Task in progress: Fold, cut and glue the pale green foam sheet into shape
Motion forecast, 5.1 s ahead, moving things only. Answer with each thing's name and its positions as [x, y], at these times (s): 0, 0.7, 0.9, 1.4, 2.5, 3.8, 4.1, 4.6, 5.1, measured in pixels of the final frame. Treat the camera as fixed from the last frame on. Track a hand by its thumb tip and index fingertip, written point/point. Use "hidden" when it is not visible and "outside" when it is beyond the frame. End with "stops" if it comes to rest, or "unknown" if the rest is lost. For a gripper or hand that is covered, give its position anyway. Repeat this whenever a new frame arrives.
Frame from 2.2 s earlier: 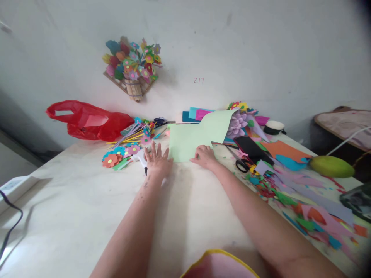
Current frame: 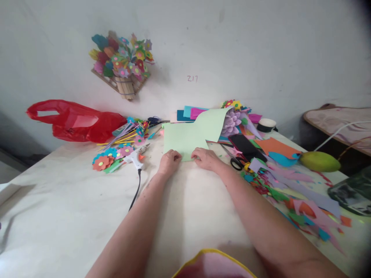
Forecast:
left hand: [179, 159]/[181, 158] [181, 160]/[182, 160] [183, 161]/[183, 160] [182, 160]/[183, 161] [179, 158]/[179, 160] [178, 158]/[175, 160] [177, 158]/[174, 159] [174, 158]/[171, 160] [169, 157]/[166, 159]
right hand: [196, 159]/[192, 158] [192, 159]/[195, 162] [192, 159]/[194, 162] [190, 159]/[190, 161] [187, 157]/[190, 158] [184, 157]/[190, 159] stops

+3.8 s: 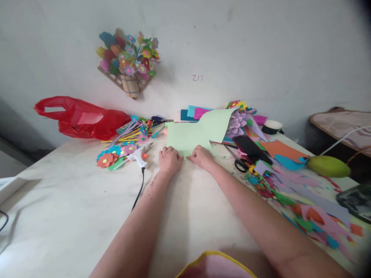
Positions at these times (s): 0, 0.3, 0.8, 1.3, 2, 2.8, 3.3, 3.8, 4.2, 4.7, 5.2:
left hand: [181, 157]/[178, 159] [181, 157]/[177, 159] [178, 157]/[174, 159] [173, 157]/[169, 159] [172, 156]/[168, 158] [172, 151]/[169, 142] [194, 159]/[188, 150] [185, 157]/[179, 150] [187, 157]/[177, 149] stops
right hand: [188, 157]/[193, 159] [187, 157]/[193, 159] [186, 157]/[193, 159] [187, 157]/[193, 159] [187, 157]/[194, 159] [186, 158]/[194, 159] [188, 155]/[189, 157] [190, 159]/[193, 161] [191, 158]/[195, 160] [195, 159]/[198, 159] [198, 157]/[201, 158]

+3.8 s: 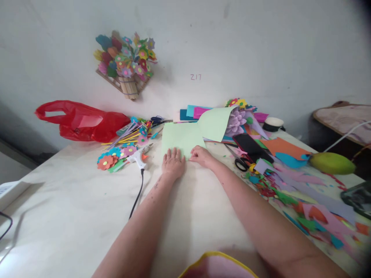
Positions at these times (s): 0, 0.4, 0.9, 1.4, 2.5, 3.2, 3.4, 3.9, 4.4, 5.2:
left hand: [185, 157]/[179, 150] [187, 157]/[177, 149] [186, 157]/[178, 149] [188, 157]/[178, 149] [195, 156]/[191, 148] unknown
right hand: [190, 159]/[193, 161] [191, 158]/[195, 160] [195, 159]/[197, 159] [198, 157]/[200, 158] [202, 156]/[203, 159] [203, 156]/[206, 158] [203, 156]/[207, 159] [205, 156]/[208, 157] [205, 157]/[209, 157] [205, 156]/[214, 153]

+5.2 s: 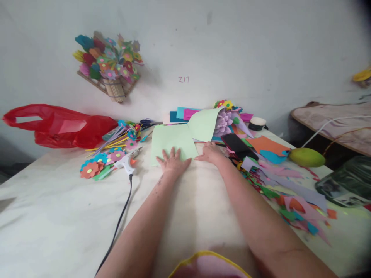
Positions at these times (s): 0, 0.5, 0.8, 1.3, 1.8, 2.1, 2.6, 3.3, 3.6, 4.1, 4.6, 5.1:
left hand: [191, 158]/[180, 149] [182, 158]/[174, 150] [174, 160]/[166, 153] [173, 160]/[165, 153] [167, 158]/[162, 151] [172, 155]/[176, 160] [169, 157]/[171, 157] [171, 156]/[173, 161] [173, 156]/[176, 161] [162, 157]/[163, 156] [172, 153]/[176, 155] [176, 164]/[175, 163]
right hand: [195, 158]/[204, 154] [196, 158]/[205, 156] [197, 157]/[205, 157] [178, 171]/[177, 161] [199, 162]/[197, 162] [200, 162]/[199, 166] [185, 167]/[187, 165] [191, 142]/[190, 138] [193, 135]/[192, 134] [195, 142]/[196, 137] [185, 159]/[184, 161] [190, 161]/[187, 161]

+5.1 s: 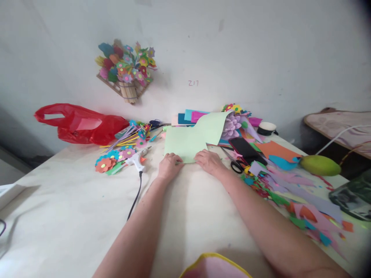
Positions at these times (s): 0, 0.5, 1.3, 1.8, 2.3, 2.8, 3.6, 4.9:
left hand: [183, 165]/[182, 163] [183, 164]/[183, 164] [183, 164]/[183, 165] [182, 162]/[180, 163] [180, 162]/[179, 163] [181, 162]/[179, 163] [181, 162]/[179, 163] [170, 154]/[171, 160]
right hand: [197, 162]/[194, 162] [193, 162]/[192, 165] [191, 162]/[192, 164] [191, 161]/[193, 163] [189, 161]/[193, 163] [188, 161]/[191, 163] [187, 161]/[191, 163] [184, 160]/[181, 161]

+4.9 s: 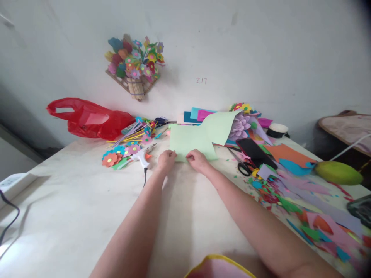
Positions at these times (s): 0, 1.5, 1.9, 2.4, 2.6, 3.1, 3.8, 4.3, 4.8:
left hand: [175, 152]/[176, 158] [174, 161]/[171, 162] [173, 161]/[170, 162] [173, 161]/[171, 162] [173, 161]/[171, 162] [172, 161]/[170, 163] [173, 161]/[169, 163] [171, 158]/[169, 149] [174, 159]/[171, 149]
right hand: [189, 159]/[186, 159] [182, 161]/[185, 162] [182, 160]/[186, 163] [179, 161]/[181, 162] [179, 161]/[182, 162] [179, 161]/[183, 163] [177, 161]/[183, 163] [176, 161]/[183, 162] [180, 161]/[184, 163]

